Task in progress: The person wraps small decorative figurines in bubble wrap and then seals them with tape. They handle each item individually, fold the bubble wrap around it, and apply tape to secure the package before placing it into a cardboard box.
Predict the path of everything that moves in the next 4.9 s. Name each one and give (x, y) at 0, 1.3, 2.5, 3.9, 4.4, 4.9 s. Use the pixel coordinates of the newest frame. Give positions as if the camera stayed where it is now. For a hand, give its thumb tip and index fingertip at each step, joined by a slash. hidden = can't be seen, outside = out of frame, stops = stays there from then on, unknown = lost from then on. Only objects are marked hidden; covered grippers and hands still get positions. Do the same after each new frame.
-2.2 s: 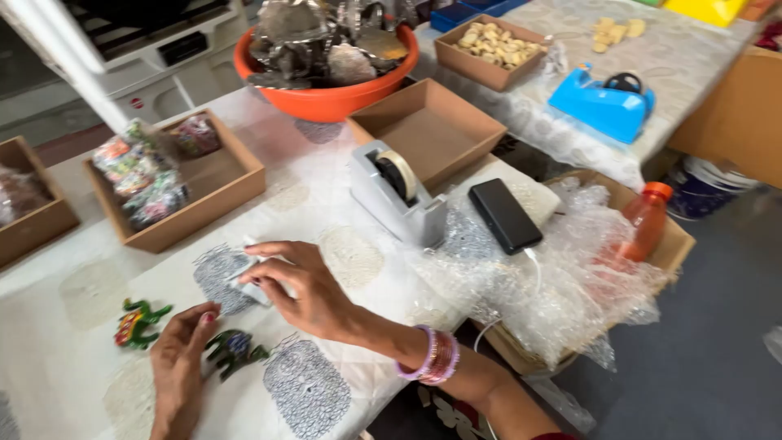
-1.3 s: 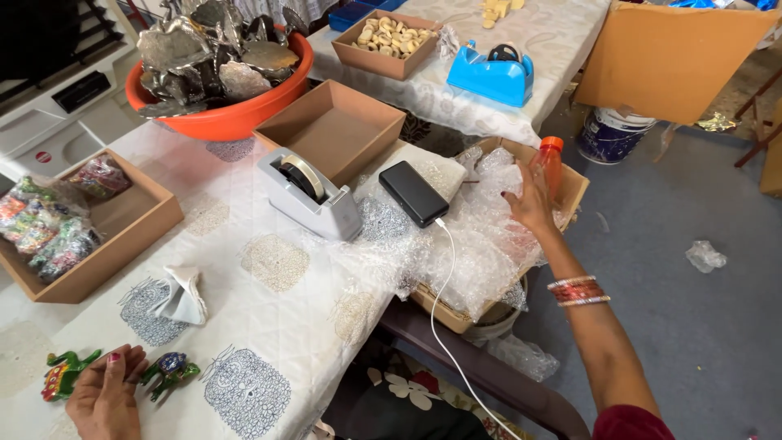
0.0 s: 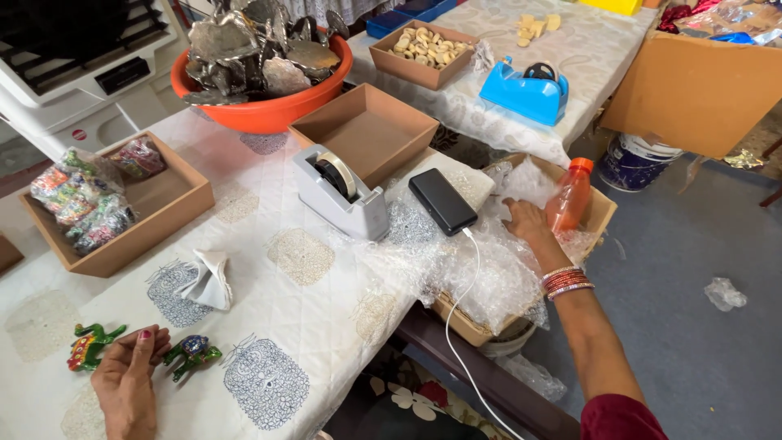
clear bubble wrap sheet: (511, 220) (532, 168) (184, 287) (150, 317) (165, 332) (185, 313)
left hand: (144, 335)/(151, 332) (125, 331)/(109, 324) (140, 274)/(136, 277) (138, 296)/(149, 295) (127, 305)/(137, 300) (115, 323)/(66, 326)
right hand: (503, 227)/(503, 197) (532, 131)/(525, 130) (166, 268)/(171, 261) (159, 344)/(142, 294) (180, 325)/(162, 312) (189, 291)/(180, 292)

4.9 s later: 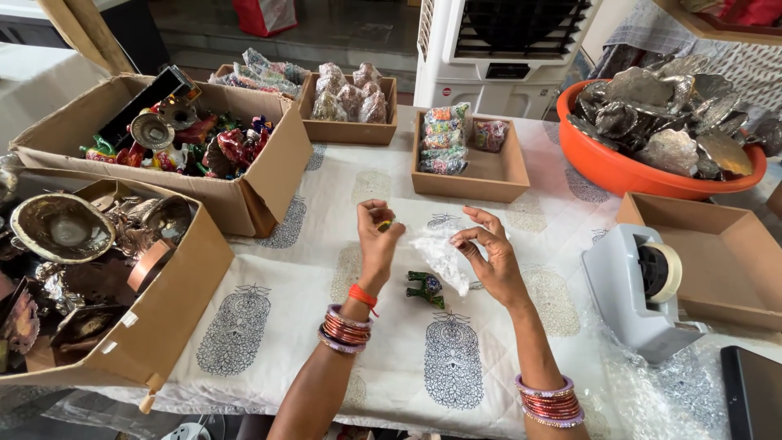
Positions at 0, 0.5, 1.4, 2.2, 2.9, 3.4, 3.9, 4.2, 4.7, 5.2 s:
clear bubble wrap sheet: (442, 258) (485, 259) (441, 276) (456, 269) (443, 257) (431, 266) (453, 310) (445, 312) (433, 316) (441, 312)
left hand: (401, 225)/(385, 205) (462, 258)/(455, 255) (436, 226)/(435, 232) (441, 239)/(442, 244) (420, 217)/(427, 221) (346, 200)/(390, 215) (454, 242)/(441, 217) (444, 240)/(446, 240) (443, 234)/(446, 236) (450, 238)/(450, 235)
right hand: (457, 246)/(453, 242) (471, 248)/(470, 234) (442, 278)/(451, 265) (457, 261)/(461, 255) (464, 259)/(470, 255) (489, 231)/(494, 224) (469, 235)/(469, 222) (462, 238)/(460, 228) (458, 239)/(455, 234) (461, 241)/(460, 225)

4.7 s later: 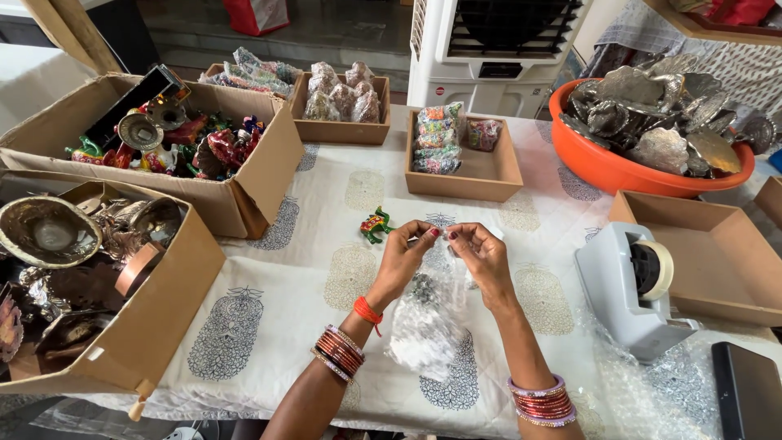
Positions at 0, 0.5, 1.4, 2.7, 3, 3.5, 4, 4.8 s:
clear bubble wrap sheet: (428, 315) (435, 312) (421, 312) (408, 306) (411, 314) (416, 324) (440, 337) (460, 321)
left hand: (436, 233)/(440, 235) (443, 238)/(444, 234) (440, 238)/(446, 245) (426, 245)/(431, 245) (436, 253)/(439, 256) (442, 261)/(445, 265) (455, 267)/(457, 272) (452, 253)/(446, 254)
right hand: (452, 238)/(449, 233) (454, 241)/(453, 224) (458, 239)/(466, 221) (564, 306)/(562, 283) (619, 387)/(616, 364) (612, 409)/(616, 388) (617, 405)/(624, 356) (465, 267)/(465, 252)

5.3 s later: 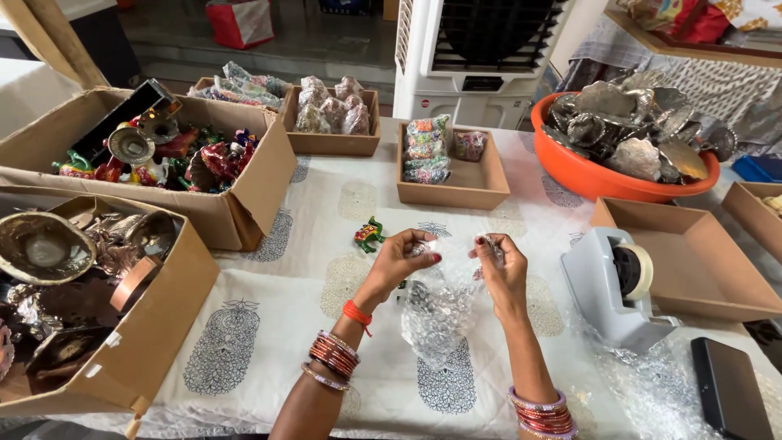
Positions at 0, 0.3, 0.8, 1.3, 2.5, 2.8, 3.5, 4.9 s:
clear bubble wrap sheet: (440, 306) (432, 300) (428, 309) (437, 307) (430, 307) (432, 307) (431, 336) (436, 322)
left hand: (437, 259)/(435, 241) (435, 247)/(437, 245) (445, 255)/(447, 251) (448, 257)/(449, 252) (445, 258)/(451, 260) (453, 263)/(456, 263) (468, 305)/(469, 304) (462, 284)/(464, 287)
right hand: (477, 241)/(476, 245) (466, 252)/(472, 238) (463, 255)/(464, 241) (473, 259)/(464, 236) (482, 256)/(487, 251) (478, 254)/(479, 248) (619, 262)/(613, 261) (593, 331)/(590, 311)

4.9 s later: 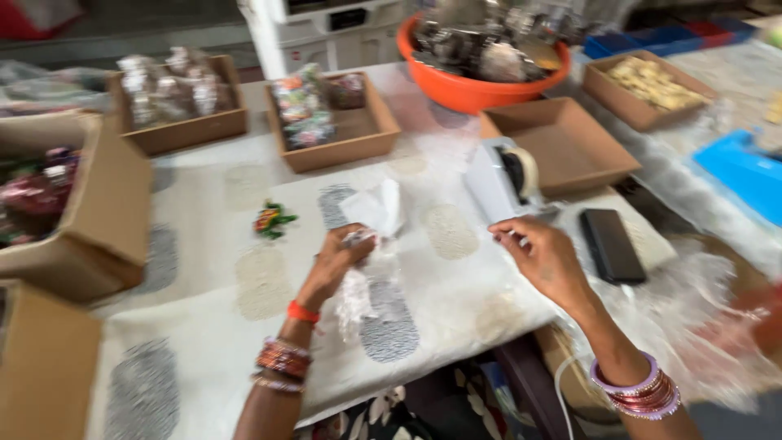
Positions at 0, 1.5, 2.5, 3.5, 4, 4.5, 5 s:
clear bubble wrap sheet: (362, 287) (348, 233) (348, 229) (329, 228) (340, 250) (340, 296) (332, 286)
left hand: (375, 242)/(377, 244) (302, 208)/(309, 210) (274, 203)/(300, 218) (266, 204)/(271, 207) (283, 218)/(260, 202) (341, 233)/(338, 219) (315, 217)/(312, 208)
right hand: (497, 244)/(490, 228) (393, 186)/(376, 202) (392, 193)/(395, 187) (377, 204)/(380, 193) (362, 214)/(366, 191) (352, 227)/(359, 202) (351, 230)/(348, 212)

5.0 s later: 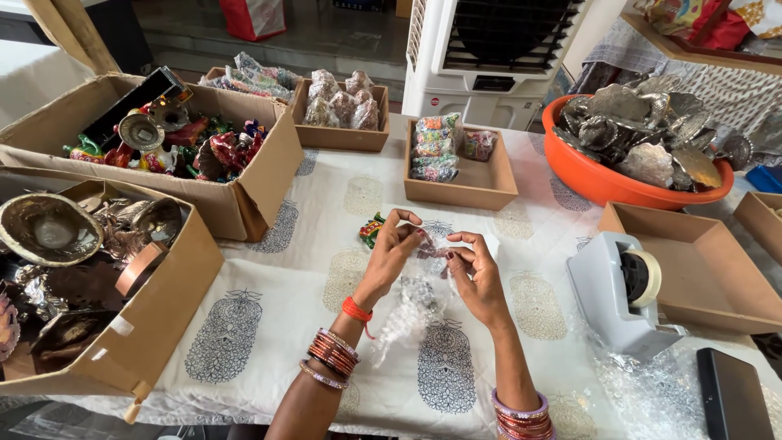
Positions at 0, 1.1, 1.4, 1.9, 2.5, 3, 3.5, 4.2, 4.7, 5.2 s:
clear bubble wrap sheet: (413, 299) (414, 289) (417, 288) (420, 289) (427, 292) (429, 290) (423, 290) (422, 292) (425, 292) (421, 297)
left hand: (420, 234)/(421, 225) (423, 237)/(433, 225) (424, 234)/(437, 224) (430, 234)/(439, 226) (433, 236)/(435, 227) (429, 231)/(429, 230) (426, 229)/(424, 228) (432, 234)/(433, 229) (433, 236)/(438, 235) (441, 248)/(445, 230)
right hand: (448, 257)/(451, 240) (456, 255)/(452, 241) (456, 257)/(447, 242) (446, 258)/(453, 238) (460, 250)/(466, 244) (462, 248)/(469, 245) (438, 264)/(442, 249) (443, 257)/(445, 247) (446, 253)/(456, 247) (452, 253)/(462, 244)

